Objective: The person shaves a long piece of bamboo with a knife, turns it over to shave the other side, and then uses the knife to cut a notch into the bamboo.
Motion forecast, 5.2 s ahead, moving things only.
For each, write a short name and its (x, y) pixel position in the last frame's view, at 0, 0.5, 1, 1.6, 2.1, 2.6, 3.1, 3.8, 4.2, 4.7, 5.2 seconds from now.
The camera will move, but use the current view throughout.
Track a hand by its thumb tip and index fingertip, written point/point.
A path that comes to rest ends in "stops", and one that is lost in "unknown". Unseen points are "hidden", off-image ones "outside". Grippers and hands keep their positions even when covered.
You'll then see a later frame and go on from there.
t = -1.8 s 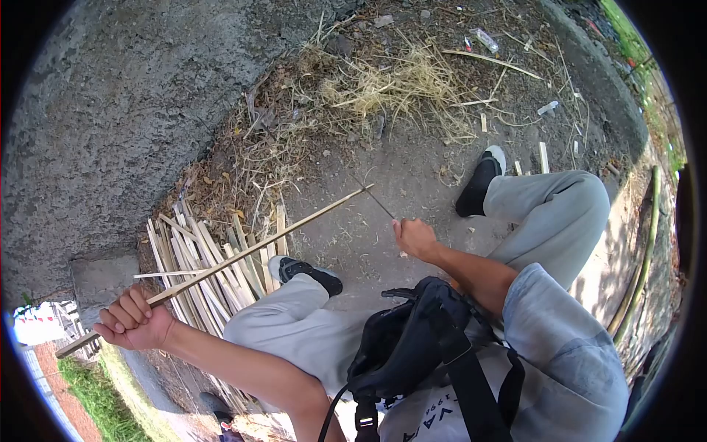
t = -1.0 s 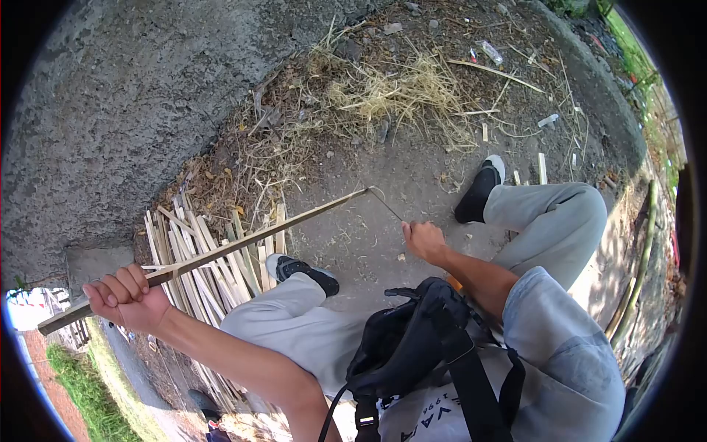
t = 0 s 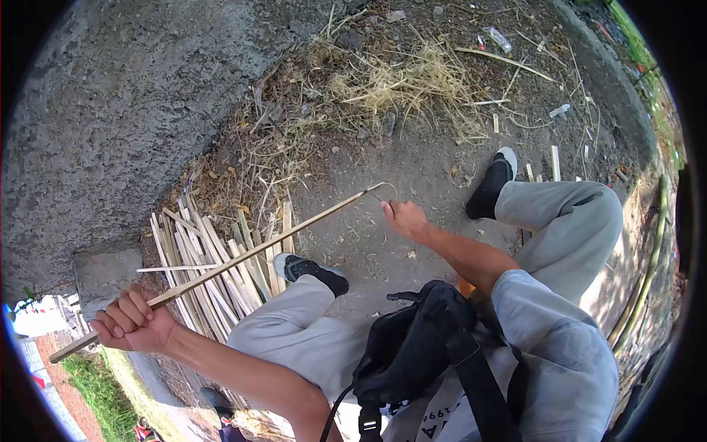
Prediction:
long flat bamboo strip: (230, 264) (233, 264) (232, 262) (239, 331) (261, 333) (248, 328) (244, 327) (234, 332) (236, 329) (238, 327) (240, 336)
large knife with wooden handle: (380, 199) (388, 200) (380, 207) (360, 237) (403, 231) (409, 242) (418, 242) (426, 236) (429, 241) (421, 236) (437, 229)
left hand: (93, 319)/(121, 334) (94, 318)/(122, 334) (94, 316)/(122, 332) (103, 392)/(140, 400) (120, 410)/(154, 418) (112, 384)/(145, 397) (114, 380)/(146, 394) (114, 376)/(143, 390) (115, 372)/(142, 385) (115, 373)/(142, 385) (133, 413)/(155, 407)
right hand: (386, 204)/(395, 211) (387, 205)/(395, 212) (391, 214)/(400, 218) (382, 246)/(390, 248) (408, 235)/(415, 241) (414, 240)/(421, 244) (424, 240)/(433, 244) (444, 249)/(456, 254) (446, 252)/(458, 259) (440, 248)/(452, 259) (452, 238)/(465, 250)

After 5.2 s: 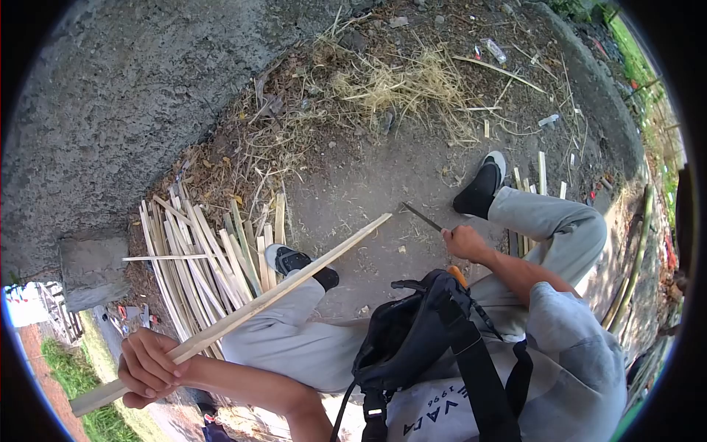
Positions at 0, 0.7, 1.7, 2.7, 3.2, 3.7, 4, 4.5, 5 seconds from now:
long flat bamboo strip: (245, 313) (208, 270) (175, 247) (172, 288) (150, 331) (212, 284) (188, 284) (235, 257) (237, 260)
large knife with wooden handle: (430, 222) (430, 141) (324, 204) (230, 239) (334, 221) (313, 195) (294, 200) (310, 190) (324, 201)
left hand: (127, 397)/(151, 391) (88, 332)/(67, 282) (40, 321)/(68, 241) (58, 365)/(86, 278) unknown
right hand: (444, 230)/(456, 243) (449, 152)/(462, 180) (349, 219)/(363, 235) (293, 268)/(320, 284) (346, 226)/(360, 241) (357, 214)/(369, 239) (336, 218)/(351, 237) (356, 219)/(366, 240) (352, 218)/(360, 230)

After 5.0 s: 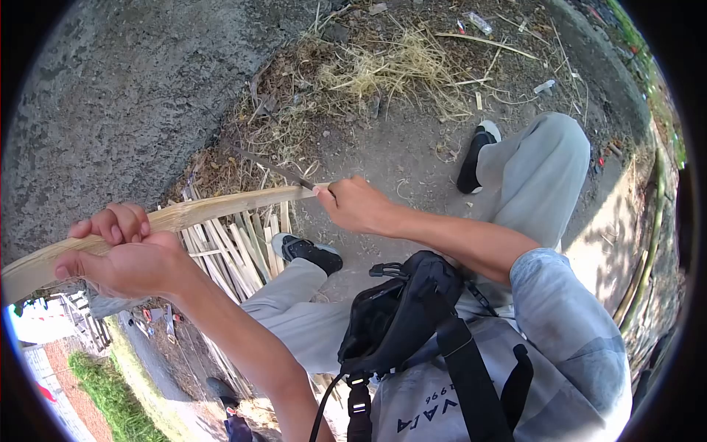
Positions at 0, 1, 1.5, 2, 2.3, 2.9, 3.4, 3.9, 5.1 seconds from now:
long flat bamboo strip: (188, 213) (214, 229) (223, 237) (220, 250) (219, 247) (218, 245) (229, 149) (237, 122) (260, 89)
large knife with wooden handle: (296, 179) (317, 195) (359, 192) (337, 215) (332, 210) (388, 135) outside outside (536, 11)
left hand: (51, 287)/(83, 218) (75, 309)/(96, 260) (87, 318)/(103, 284) (106, 325)/(115, 300) (102, 319)/(111, 292) (103, 339)/(105, 316) (136, 290)/(135, 273) (142, 226)/(152, 209) (147, 197)/(157, 184)
right hand: (321, 192)/(335, 204) (337, 205)/(353, 215) (374, 204)/(385, 212) (347, 222)/(362, 225) (347, 219)/(362, 221) (386, 160)/(398, 172) (414, 6)/(423, 23) outside (504, 0)/(502, 2)

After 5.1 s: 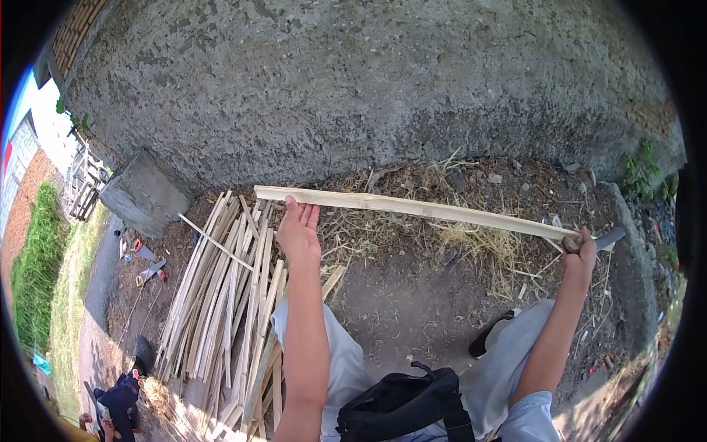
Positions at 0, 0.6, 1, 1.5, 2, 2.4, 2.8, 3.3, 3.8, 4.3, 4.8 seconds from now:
long flat bamboo strip: (420, 208) (431, 207) (454, 190) (455, 189) (448, 201) (438, 199) (445, 189) (441, 205) (439, 209) (437, 207) (451, 208)
large knife with wooden handle: (598, 242) (602, 248) (611, 263) stops
left hand: (289, 200)/(297, 198) (298, 203)/(307, 198) (282, 206)/(290, 203) (326, 182)/(330, 186) (330, 177)/(338, 183) (311, 187)/(317, 186) (292, 186)/(303, 187) (297, 184)/(303, 181) (297, 191)/(301, 190) (290, 192)/(294, 188) (313, 199)/(314, 190)
right hand: (582, 228)/(580, 228) (591, 232)/(588, 232) (602, 245)/(598, 243) stops

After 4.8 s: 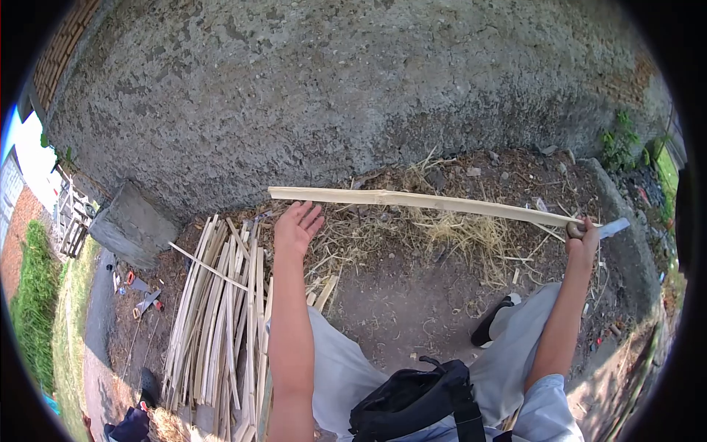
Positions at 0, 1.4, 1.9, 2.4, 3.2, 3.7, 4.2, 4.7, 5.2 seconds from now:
long flat bamboo strip: (431, 202) (425, 199) (430, 206) (436, 199) (492, 230) (498, 221) (446, 172) (370, 199) (327, 244)
large knife with wooden handle: (600, 230) (599, 228) (601, 228) (596, 230) (595, 194) (564, 159) (540, 162) (527, 188) (505, 215)
left hand: (298, 210)/(299, 202) (271, 204)/(280, 202) (278, 206)/(282, 205) (330, 212)/(334, 216) (397, 227)/(387, 237) (469, 231)/(466, 209) (454, 194)/(447, 181) (373, 191)/(357, 179) (322, 234)/(307, 222)
right hand: (587, 217)/(584, 218) (586, 215)/(583, 215) (586, 215)/(584, 215) (582, 215)/(580, 215) (569, 192)/(572, 199) (533, 177)/(539, 188) (515, 178)/(520, 186) (509, 183)/(510, 195) (493, 209)/(498, 218)

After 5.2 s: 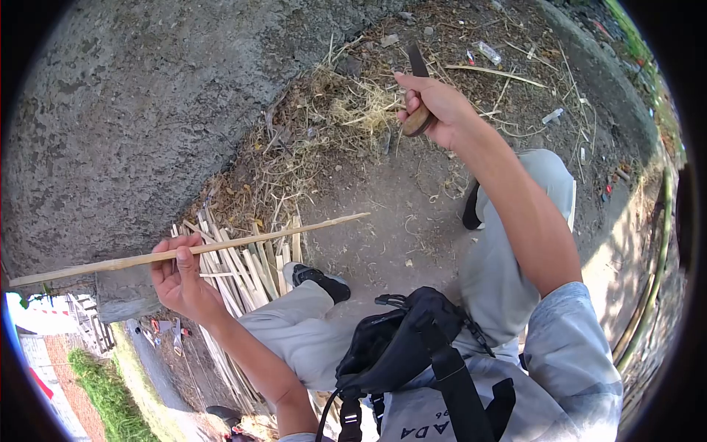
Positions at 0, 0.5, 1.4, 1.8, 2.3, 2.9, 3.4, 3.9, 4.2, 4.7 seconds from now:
long flat bamboo strip: (197, 250) (196, 248) (211, 233) (219, 229) (234, 255) (231, 253) (219, 277) (233, 282) (230, 284) (224, 282)
large knife with wooden handle: (420, 80) (418, 83) (426, 83) (427, 84) (428, 85) (414, 85) (382, 203) (363, 249) (353, 252) (366, 238)
left hand: (181, 248)/(167, 242) (167, 241)/(159, 246) (170, 234)/(170, 232) (200, 224)/(195, 221) (147, 258)/(164, 253) (145, 270)/(179, 277) (147, 266)/(172, 295) (152, 287)/(172, 309) stops
right hand: (398, 78)/(409, 88) (402, 78)/(414, 87) (406, 77)/(417, 86) (405, 76)/(418, 87) (407, 78)/(418, 90) (398, 88)/(402, 109) (405, 211)/(414, 208) (373, 259)/(384, 261) (362, 256)/(373, 263) (379, 248)/(389, 257)

